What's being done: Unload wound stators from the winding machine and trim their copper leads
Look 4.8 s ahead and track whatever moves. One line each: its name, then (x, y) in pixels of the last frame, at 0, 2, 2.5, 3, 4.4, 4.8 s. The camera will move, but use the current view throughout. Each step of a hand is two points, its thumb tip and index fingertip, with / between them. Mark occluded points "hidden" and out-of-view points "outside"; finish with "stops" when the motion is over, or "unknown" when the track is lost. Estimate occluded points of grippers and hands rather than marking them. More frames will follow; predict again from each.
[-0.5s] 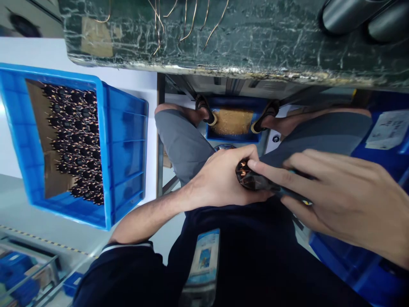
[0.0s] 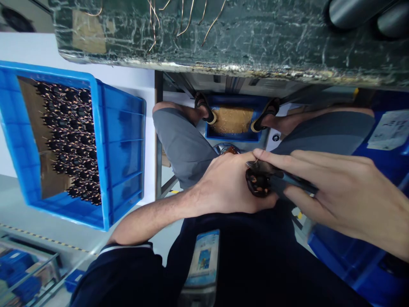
copper-wound stator: (258, 181) (56, 187) (62, 185) hidden hidden hidden
copper-wound stator: hidden hidden hidden outside (204, 190) (207, 177)
blue-handled wire cutters: (284, 175) hidden hidden hidden (258, 187) (255, 177)
left hand: (277, 194)/(268, 177) (56, 183)/(43, 188) (67, 180)/(62, 183) (38, 141)/outside (246, 194)/(216, 171) (237, 176)/(215, 157)

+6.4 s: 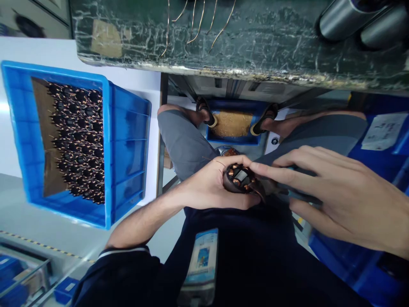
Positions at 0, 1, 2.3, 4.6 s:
copper-wound stator: (238, 179) (254, 173) (259, 172) (45, 199)
blue-handled wire cutters: (278, 186) (287, 185) (286, 170) hidden
left hand: (263, 205)/(259, 184) (295, 225)/(256, 173) (313, 213)/(277, 174) (58, 197)/(43, 192)
right hand: (290, 190)/(254, 168) (290, 181)/(257, 163) (290, 176)/(265, 147) unknown

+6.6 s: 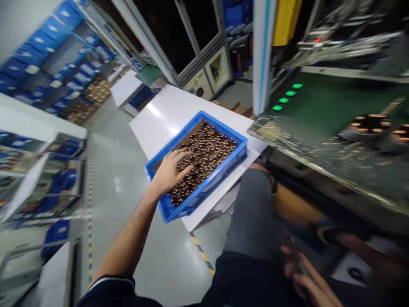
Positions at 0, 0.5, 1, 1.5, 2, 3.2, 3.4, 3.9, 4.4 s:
copper-wound stator: (367, 128) (370, 127) (406, 237) (373, 279) (351, 260) (394, 301) (391, 298) (377, 289) (377, 291)
blue-handled wire cutters: hidden outside outside outside (388, 300) outside outside outside outside
left hand: (192, 168)/(193, 156) (379, 136)/(366, 130) outside/(405, 216) outside/(380, 296) (372, 281)/(356, 254) outside outside outside outside

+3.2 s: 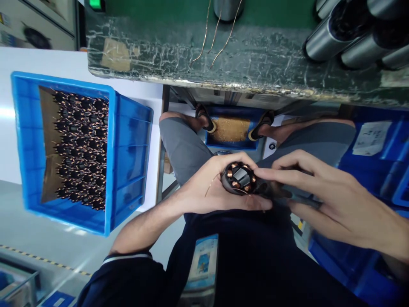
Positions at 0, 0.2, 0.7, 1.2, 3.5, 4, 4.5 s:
copper-wound stator: (238, 178) (240, 175) (241, 170) (239, 174) (259, 174) (247, 165) outside
blue-handled wire cutters: (278, 189) (285, 184) (288, 172) (282, 181) hidden hidden hidden
left hand: (272, 213)/(257, 183) (274, 206)/(257, 177) (264, 192)/(255, 172) (264, 201)/(255, 178) (272, 161)/(275, 169) (245, 183)/(243, 179) (170, 14)/outside
right hand: (290, 191)/(257, 171) (292, 185)/(262, 163) (253, 185)/(258, 183) (287, 185)/(260, 161) unknown

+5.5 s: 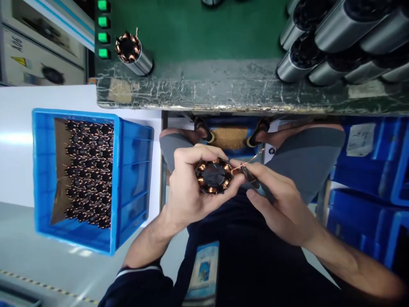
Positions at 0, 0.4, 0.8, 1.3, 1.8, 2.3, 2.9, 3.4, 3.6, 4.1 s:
copper-wound stator: (214, 176) (213, 184) (215, 165) (242, 173) (237, 185) (239, 181) (244, 178) (248, 178) (253, 182) (247, 180)
blue-handled wire cutters: (257, 183) (255, 189) (235, 155) (274, 155) (274, 197) (273, 190) (276, 183) (275, 180) (269, 177) (267, 174)
left hand: (247, 182)/(220, 163) (240, 189)/(218, 174) (230, 168)/(218, 153) (245, 207)/(238, 174) (264, 217)/(253, 191) (271, 202)/(246, 180) (270, 193)/(246, 177) (273, 195)/(255, 180) (268, 194)/(256, 178) (270, 195)/(260, 187)
right hand: (246, 193)/(234, 166) (245, 195)/(229, 172) (228, 160)/(227, 168) (244, 192)/(246, 165) (286, 196)/(252, 179) (279, 188)/(250, 173) (278, 182)/(253, 167) (275, 179)/(249, 164) (273, 177)/(248, 159) (264, 178)/(246, 165)

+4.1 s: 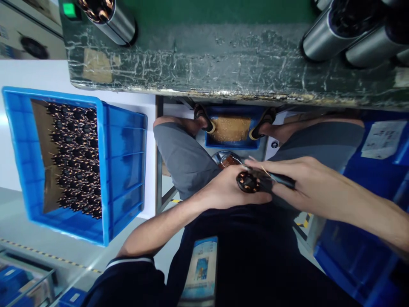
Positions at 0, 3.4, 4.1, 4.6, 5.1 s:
copper-wound stator: (249, 182) (118, 14) stops
blue-handled wire cutters: (272, 177) outside outside stops
brown cardboard sheet: hidden (175, 137) (30, 219) hidden outside
left hand: (274, 202)/(262, 191) (170, 152)/(174, 151) outside outside/(68, 294) outside
right hand: (269, 181)/(248, 164) (189, 36)/outside unknown

